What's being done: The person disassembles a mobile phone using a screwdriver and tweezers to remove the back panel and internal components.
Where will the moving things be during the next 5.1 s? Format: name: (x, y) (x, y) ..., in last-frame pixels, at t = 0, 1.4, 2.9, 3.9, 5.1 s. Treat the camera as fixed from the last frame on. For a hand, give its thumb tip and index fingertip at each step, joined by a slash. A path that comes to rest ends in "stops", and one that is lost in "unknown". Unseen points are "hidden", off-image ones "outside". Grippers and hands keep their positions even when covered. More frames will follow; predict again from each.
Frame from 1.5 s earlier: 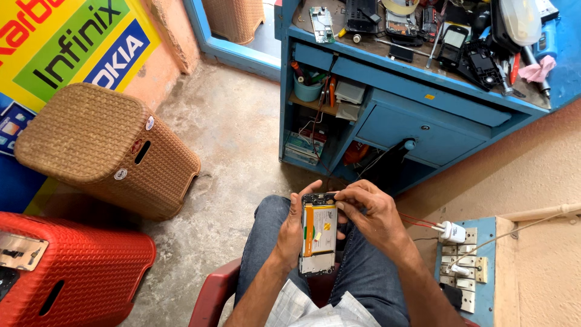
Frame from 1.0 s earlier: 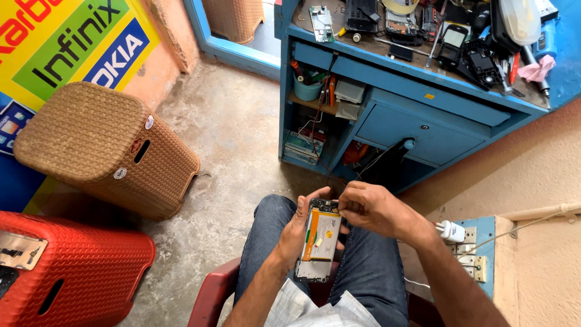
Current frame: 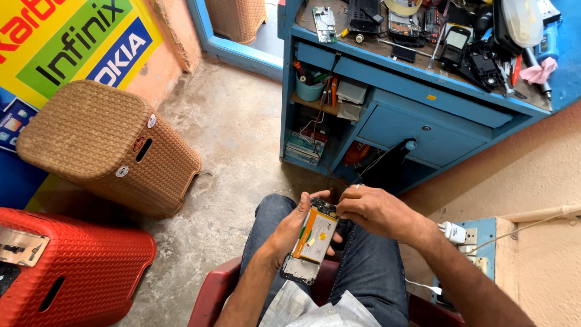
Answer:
opened smartphone with silver battery: (310, 241) (325, 231) (322, 234) (324, 233) (323, 242)
small black circuit board: (324, 206) (327, 226) (321, 210) stops
left hand: (302, 192)/(330, 192) (332, 238)/(331, 226) (329, 220)/(322, 210) (323, 219)/(317, 207) (325, 219)/(321, 202)
right hand: (344, 219)/(342, 213) (343, 230)/(344, 217) (342, 212)/(344, 204) (334, 204)/(336, 201) (327, 214)/(331, 204)

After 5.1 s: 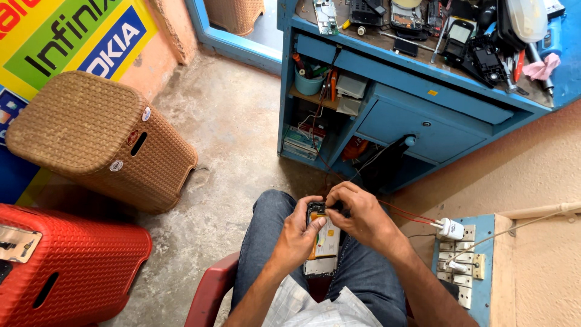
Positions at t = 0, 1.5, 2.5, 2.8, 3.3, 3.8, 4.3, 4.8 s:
opened smartphone with silver battery: (323, 241) (335, 229) (384, 2) (374, 5) (368, 12) stops
small black circuit board: (319, 208) (331, 214) (285, 202) (285, 207) (305, 170) (325, 207) (330, 218) (333, 221)
left hand: (325, 218)/(321, 200) (331, 195)/(334, 197) (273, 188)/(280, 187) (273, 194)/(280, 192) (286, 165)/(288, 163) (312, 213)/(312, 203) (318, 225)/(317, 214) (319, 226)/(319, 216)
right hand: (328, 212)/(332, 202) (338, 211)/(337, 200) (394, 7)/(389, 6) (384, 10)/(384, 11) (359, 73)/(361, 72) (342, 215)/(340, 205) (348, 228)/(347, 218) (350, 228)/(347, 220)

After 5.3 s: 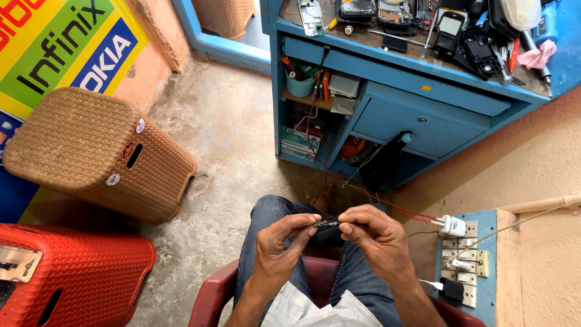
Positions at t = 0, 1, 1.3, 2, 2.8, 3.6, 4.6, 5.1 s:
small black circuit board: (328, 223) (333, 216) (333, 210) (338, 211) (336, 213) (337, 215) stops
left hand: (314, 230)/(314, 220) (330, 221)/(324, 202) (324, 215)/(323, 209) (327, 220)/(327, 214) (330, 220)/(324, 210) (326, 221)/(327, 218) stops
right hand: (345, 229)/(342, 220) (345, 209)/(335, 210) (356, 207)/(343, 202) (357, 213)/(345, 206) (358, 211)/(347, 209) (356, 217)/(346, 208) stops

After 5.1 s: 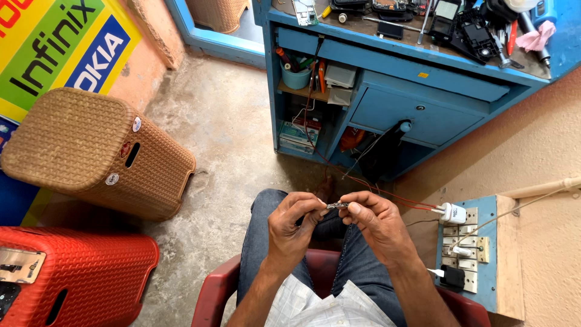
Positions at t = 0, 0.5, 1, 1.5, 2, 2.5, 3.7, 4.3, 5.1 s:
small black circuit board: (336, 206) (338, 206) (324, 197) (313, 191) (303, 199) (302, 200) (335, 202) stops
metal tweezers: hidden hidden hidden hidden hidden (529, 27) (322, 216) (384, 204) (379, 222)
left hand: (325, 212)/(326, 208) (326, 212)/(326, 208) (314, 206)/(313, 198) (304, 200)/(302, 192) (295, 203)/(292, 198) (295, 204)/(292, 201) (323, 206)/(324, 200) (324, 207)/(323, 200) (325, 211)/(329, 200)
right hand: (355, 207)/(345, 200) (355, 207)/(345, 201) (400, 171)/(390, 164) (525, 66)/(524, 67) (507, 35)/(507, 33) (528, 37)/(531, 45) (323, 235)/(324, 234) (363, 210)/(359, 200) (343, 216)/(346, 211)

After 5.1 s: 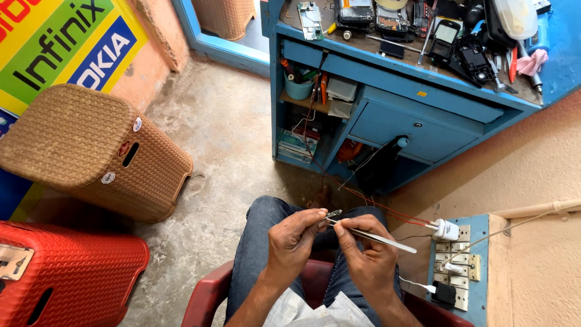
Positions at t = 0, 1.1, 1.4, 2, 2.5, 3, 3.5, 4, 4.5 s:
small black circuit board: (332, 214) (330, 222) (333, 222) (334, 223) (334, 224) (325, 219) (300, 227) (325, 190) (360, 193)
metal tweezers: (374, 237) (370, 224) (376, 224) (376, 227) (376, 227) (410, 209) (515, 74) (510, 70) (510, 70)
left hand: (321, 224)/(325, 213) (316, 228)/(322, 221) (321, 228)/(324, 219) (320, 230)/(325, 223) (322, 231)/(325, 222) (310, 228)/(315, 219) (288, 236)/(288, 227) (313, 199)/(316, 190) (336, 160)/(332, 141)
right hand: (339, 230)/(342, 224) (342, 229)/(342, 224) (356, 227)/(354, 221) (349, 232)/(346, 221) (348, 232)/(345, 222) (380, 208)/(369, 206) (512, 81)/(521, 90) (398, 126)/(395, 120) (371, 197)/(360, 193)

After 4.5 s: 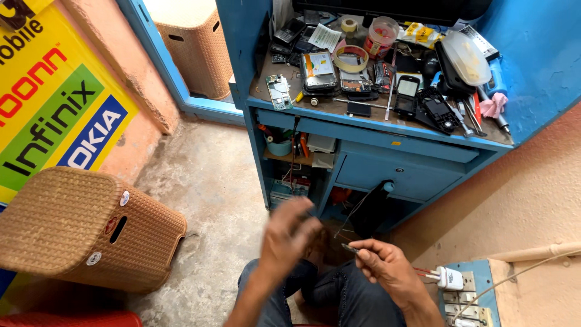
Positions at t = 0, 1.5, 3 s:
green circuit board with silver shield: (279, 92) (360, 250) (375, 279)
left hand: (318, 223)/(312, 204) (342, 276)/(345, 277) outside
right hand: (362, 252)/(351, 247) (382, 263)/(363, 253) (381, 291)/(367, 285)

